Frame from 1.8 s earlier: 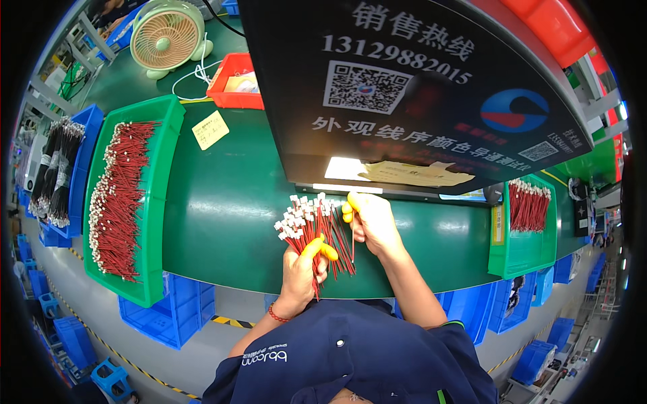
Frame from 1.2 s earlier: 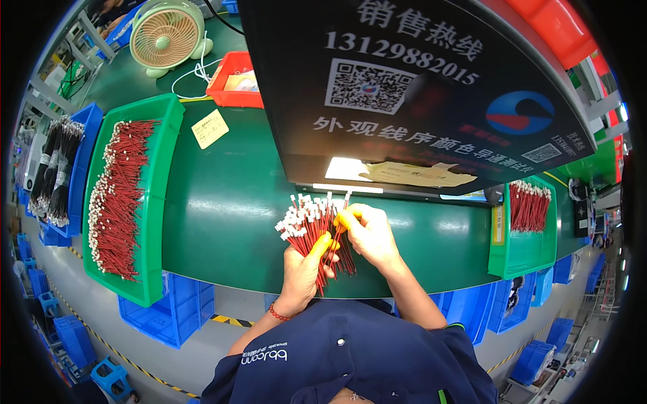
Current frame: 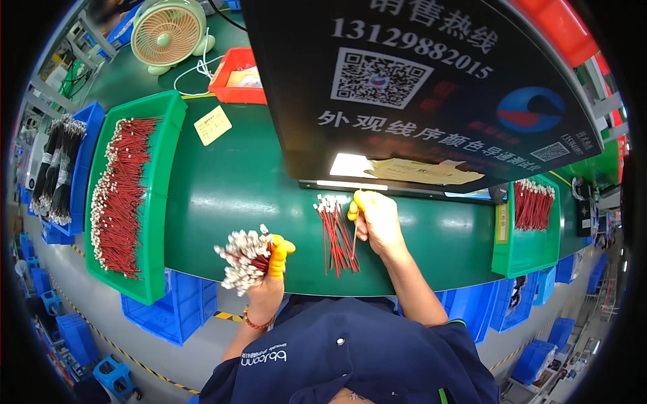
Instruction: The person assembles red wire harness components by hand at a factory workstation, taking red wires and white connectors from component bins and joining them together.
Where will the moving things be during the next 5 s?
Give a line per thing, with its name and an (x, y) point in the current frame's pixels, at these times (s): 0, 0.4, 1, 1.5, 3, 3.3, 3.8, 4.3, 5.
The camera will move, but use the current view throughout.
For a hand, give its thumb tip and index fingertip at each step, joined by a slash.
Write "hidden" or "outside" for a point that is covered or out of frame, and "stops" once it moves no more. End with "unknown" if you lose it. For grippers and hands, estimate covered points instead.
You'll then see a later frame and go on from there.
bundle of red wires with white connectors: (250, 261) (279, 221) (289, 224) (297, 224) (291, 225) (298, 225) (287, 230) (293, 226) (302, 224)
red wire with white connector: hidden hidden (352, 227) (363, 214) hidden hidden hidden hidden hidden
red wire with white connector: hidden hidden hidden hidden hidden (344, 218) (358, 227) hidden hidden
red wire with white connector: hidden hidden hidden hidden hidden hidden hidden (353, 224) (371, 220)
left hand: (285, 250)/(284, 240) (299, 236)/(304, 227) (310, 234)/(315, 229) (319, 233)/(321, 228) (314, 236)/(318, 233) (323, 236)/(327, 231) (309, 243)/(315, 241) (317, 239)/(322, 233) (324, 236)/(328, 232)
right hand: (359, 192)/(354, 212) (340, 224)/(342, 220) (359, 188)/(344, 205) (343, 207)/(338, 218) (345, 207)/(347, 213) (345, 206)/(341, 218) (354, 199)/(350, 218) (357, 199)/(349, 215) (360, 196)/(352, 210)

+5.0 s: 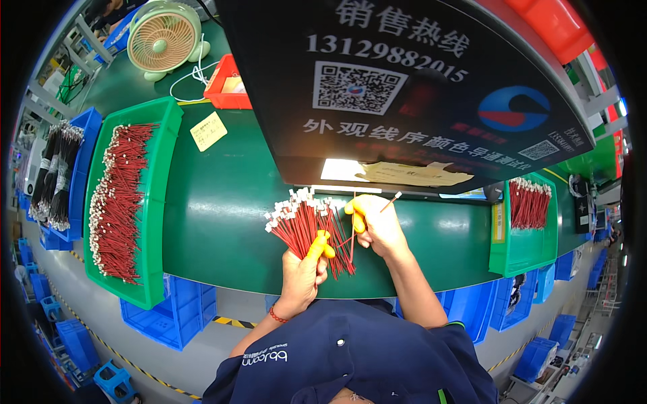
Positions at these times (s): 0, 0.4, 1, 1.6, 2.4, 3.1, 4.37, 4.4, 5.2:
right hand: (357, 199)/(349, 213) (336, 226)/(343, 216) (336, 214)/(334, 222) (346, 210)/(345, 215) (337, 212)/(336, 223) (330, 229)/(326, 235) (338, 216)/(334, 226) (336, 218)/(331, 228) (345, 211)/(345, 214)

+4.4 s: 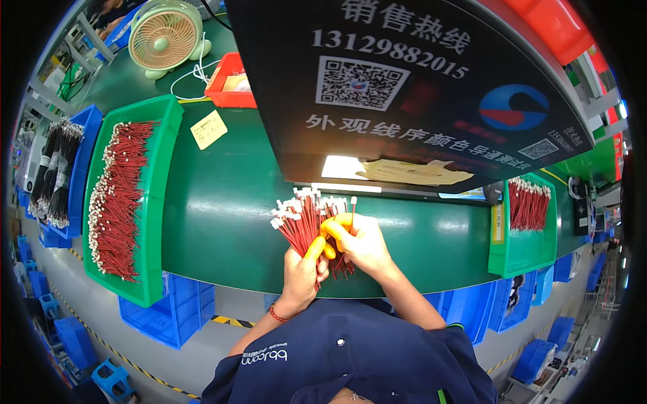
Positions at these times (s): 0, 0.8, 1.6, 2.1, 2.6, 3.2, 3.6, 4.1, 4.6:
red wire with white connector: hidden hidden (352, 224) (366, 225) hidden hidden hidden hidden hidden
right hand: (335, 217)/(330, 227) (344, 211)/(345, 214) (349, 207)/(346, 217) (354, 196)/(352, 212) (341, 209)/(339, 218) (334, 219)/(331, 225) (349, 203)/(347, 215) (352, 195)/(347, 212) (339, 215)/(336, 224)

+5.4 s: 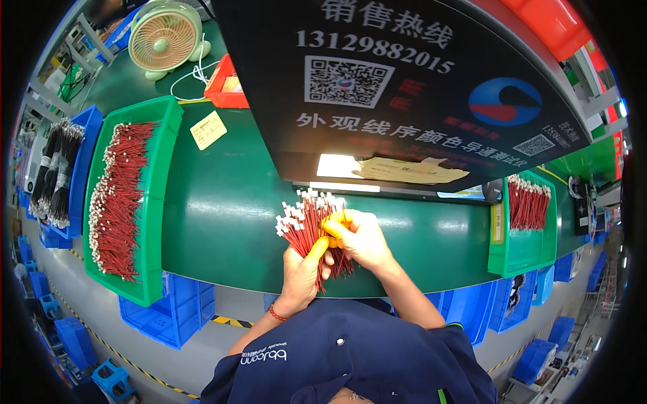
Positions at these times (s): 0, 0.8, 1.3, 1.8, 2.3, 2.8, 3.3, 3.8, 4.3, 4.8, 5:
red wire with white connector: hidden (339, 217) (354, 225) hidden hidden hidden hidden hidden hidden hidden hidden
red wire with white connector: hidden hidden hidden hidden hidden hidden hidden hidden (333, 215) (363, 220) (365, 220)
right hand: (331, 218)/(328, 221) (342, 211)/(338, 220) (347, 205)/(342, 216) (353, 197)/(346, 212) (350, 205)/(344, 218) (336, 216)/(329, 224) (360, 190)/(348, 204) (346, 204)/(342, 213) (352, 198)/(343, 210) (351, 196)/(345, 212) (347, 203)/(345, 219)

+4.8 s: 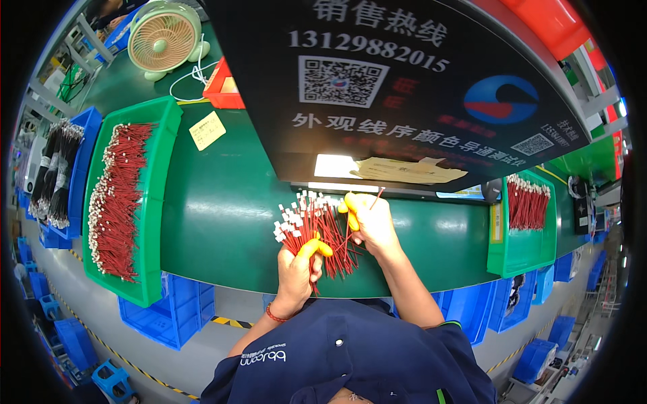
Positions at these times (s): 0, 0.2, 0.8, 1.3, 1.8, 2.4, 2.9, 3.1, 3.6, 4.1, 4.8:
red wire with white connector: hidden hidden (345, 227) (358, 216) hidden hidden hidden hidden hidden hidden hidden
left hand: (314, 239)/(319, 236) (314, 238)/(319, 233) (318, 237)/(322, 232) (323, 237)/(328, 233) (318, 235)/(324, 233) (319, 236)/(324, 234) (318, 239)/(329, 247) (315, 238)/(324, 239) (318, 238)/(324, 234) (315, 237)/(320, 234) (319, 238)/(324, 241)
right hand: (348, 196)/(343, 212) (345, 203)/(342, 219) (351, 197)/(343, 208) (339, 209)/(334, 218) (341, 211)/(344, 213) (350, 200)/(343, 211) (348, 201)/(341, 212) (352, 197)/(342, 208) (328, 225)/(326, 221) (351, 198)/(341, 207) (326, 225)/(323, 227)

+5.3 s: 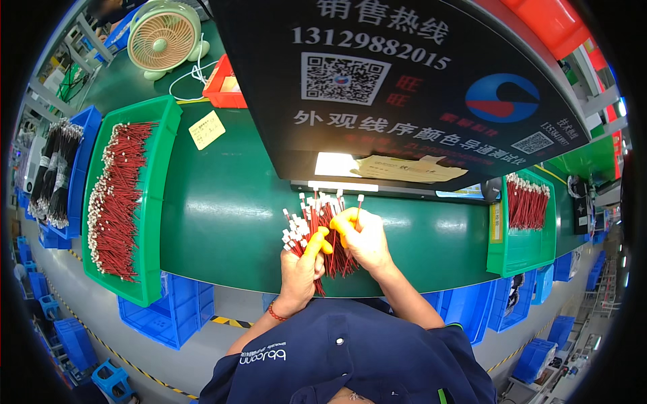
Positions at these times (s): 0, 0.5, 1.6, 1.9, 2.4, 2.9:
right hand: (336, 218)/(333, 224) (345, 211)/(341, 221) (326, 221)/(324, 226) (333, 218)/(329, 230) (341, 211)/(339, 221) (349, 204)/(342, 214)

